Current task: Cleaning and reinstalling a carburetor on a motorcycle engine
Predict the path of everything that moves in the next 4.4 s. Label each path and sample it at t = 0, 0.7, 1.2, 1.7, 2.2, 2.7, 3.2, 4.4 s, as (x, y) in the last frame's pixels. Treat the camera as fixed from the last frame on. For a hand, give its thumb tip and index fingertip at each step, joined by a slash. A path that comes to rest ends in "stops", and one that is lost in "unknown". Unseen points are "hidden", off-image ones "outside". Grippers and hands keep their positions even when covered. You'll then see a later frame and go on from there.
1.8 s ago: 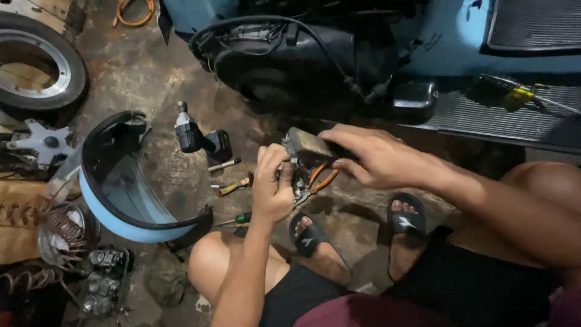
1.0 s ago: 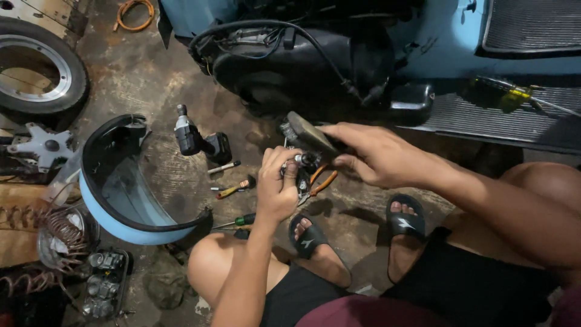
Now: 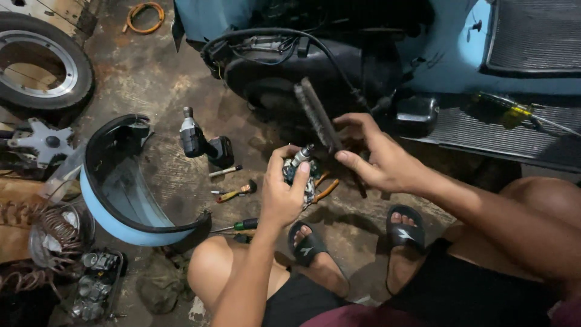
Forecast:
wooden-handled wire brush: (330, 134) (328, 148) (332, 172) (325, 167) (338, 147) (336, 144) stops
spark plug: (300, 158) (283, 158) (285, 167) (298, 173) (304, 175) (306, 164) (306, 166) (301, 162)
left hand: (307, 166)/(300, 154) (279, 165)/(293, 154) (284, 174)/(298, 162) (298, 177)/(307, 168) (307, 185)/(317, 165) (303, 170)/(313, 167) (301, 172)/(315, 171) (307, 164)/(309, 154)
right hand: (341, 160)/(336, 121) (339, 173)/(334, 137) (340, 205)/(336, 168) (334, 197)/(336, 169) (342, 170)/(342, 138) (341, 164)/(342, 128) (342, 158)/(340, 124) (343, 155)/(336, 121)

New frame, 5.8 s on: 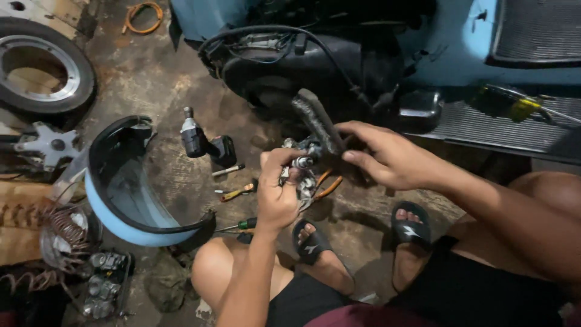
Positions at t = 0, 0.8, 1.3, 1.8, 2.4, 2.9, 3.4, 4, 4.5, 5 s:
wooden-handled wire brush: (330, 138) (329, 137) (332, 136) (334, 133) (338, 138) (331, 141) (337, 138) (321, 151) (328, 146) (332, 131)
spark plug: (300, 163) (288, 157) (294, 164) (298, 165) (300, 159) (294, 163) (298, 162) (297, 167) (295, 164) (298, 162)
left hand: (298, 164)/(306, 154) (282, 163)/(295, 155) (294, 169)/(298, 158) (290, 170)/(303, 161) (300, 169)/(301, 158) (294, 168)/(296, 160) stops
right hand: (354, 156)/(335, 131) (347, 150)/(340, 124) (340, 153)/(335, 120) (344, 148)/(335, 117) (334, 162)/(333, 123) (340, 153)/(333, 125) (345, 160)/(341, 122) (333, 164)/(323, 135) (338, 155)/(327, 127) (348, 148)/(335, 125)

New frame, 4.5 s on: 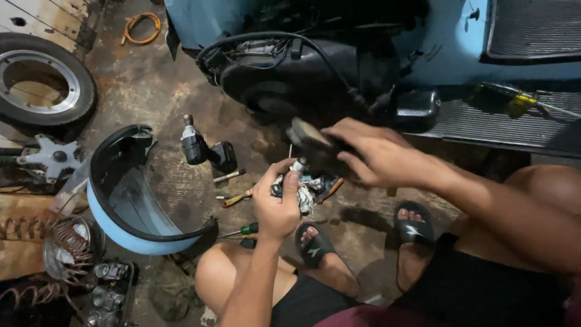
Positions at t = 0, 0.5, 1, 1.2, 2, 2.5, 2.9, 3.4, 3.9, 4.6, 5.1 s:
wooden-handled wire brush: (329, 149) (333, 134) (331, 137) (329, 140) (327, 136) (330, 137) (335, 135) (336, 133) (333, 148) stops
spark plug: (297, 167) (300, 165) (302, 163) (305, 163) (302, 160) (304, 166) (310, 165) (309, 166) (314, 172) (309, 170) (313, 173)
left hand: (294, 173)/(299, 166) (296, 173)/(301, 164) (300, 174)/(303, 164) (304, 173)/(306, 164) (298, 169)/(303, 161) (301, 169)/(304, 161) (305, 168)/(312, 157) (305, 170)/(315, 161) (321, 176)/(322, 160) (312, 180)/(313, 162) (318, 176)/(320, 164)
right hand: (339, 157)/(327, 130) (348, 150)/(335, 128) (346, 152)/(328, 139) (347, 154)/(327, 140) (345, 156)/(331, 125) (341, 159)/(336, 117) (344, 150)/(335, 115) (346, 144)/(349, 119) (343, 157)/(343, 130) stops

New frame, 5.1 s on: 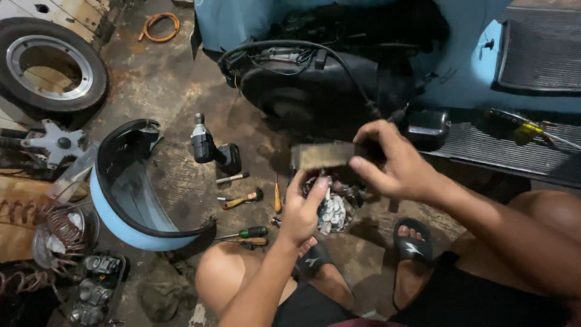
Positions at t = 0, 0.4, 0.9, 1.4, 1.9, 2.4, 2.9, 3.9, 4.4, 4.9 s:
wooden-handled wire brush: (345, 154) (346, 152) (348, 155) (343, 157) (348, 150) (343, 155) (350, 142) (344, 136) stops
spark plug: (324, 178) (324, 177) (324, 177) (326, 177) (327, 176) (324, 174) (325, 173) (315, 167) stops
left hand: (329, 181)/(331, 170) (323, 181)/(327, 170) (329, 184)/(327, 173) (335, 185)/(333, 173) (332, 181)/(332, 170) (332, 182)/(331, 171) (326, 181)/(325, 169) (318, 178)/(318, 162) (319, 177)/(313, 163) (313, 175)/(314, 161)

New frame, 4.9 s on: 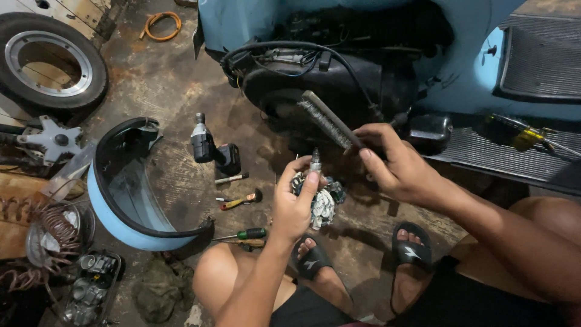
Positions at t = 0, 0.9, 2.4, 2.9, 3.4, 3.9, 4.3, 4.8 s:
right hand: (366, 157)/(357, 133) (365, 154)/(356, 133) (373, 146)/(360, 129) (370, 157)/(357, 140) (368, 166)/(354, 147) (376, 159)/(364, 137) (378, 157)/(359, 128) (370, 161)/(343, 148)

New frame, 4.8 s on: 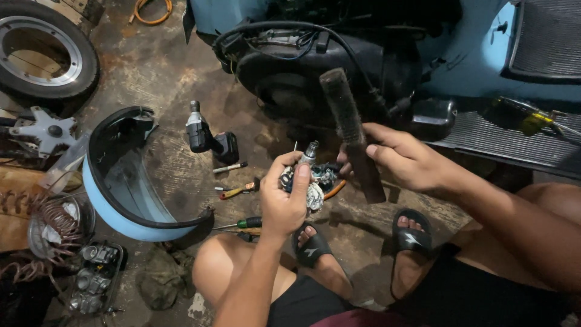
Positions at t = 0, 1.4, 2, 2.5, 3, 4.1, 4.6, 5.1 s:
wooden-handled wire brush: (352, 136) (336, 142) (336, 147) (338, 151) (339, 153) stops
spark plug: (307, 158) (312, 164) stops
left hand: (303, 167)/(306, 160) (314, 170)/(313, 164) (316, 170)/(313, 165) (318, 173)/(314, 163) (318, 174)/(318, 166) (320, 173)/(315, 165) (327, 174)/(317, 161) (315, 169)/(314, 162)
right hand: (369, 152)/(341, 139) (348, 172)/(345, 131) (352, 171)/(342, 135) (354, 172)/(340, 143) stops

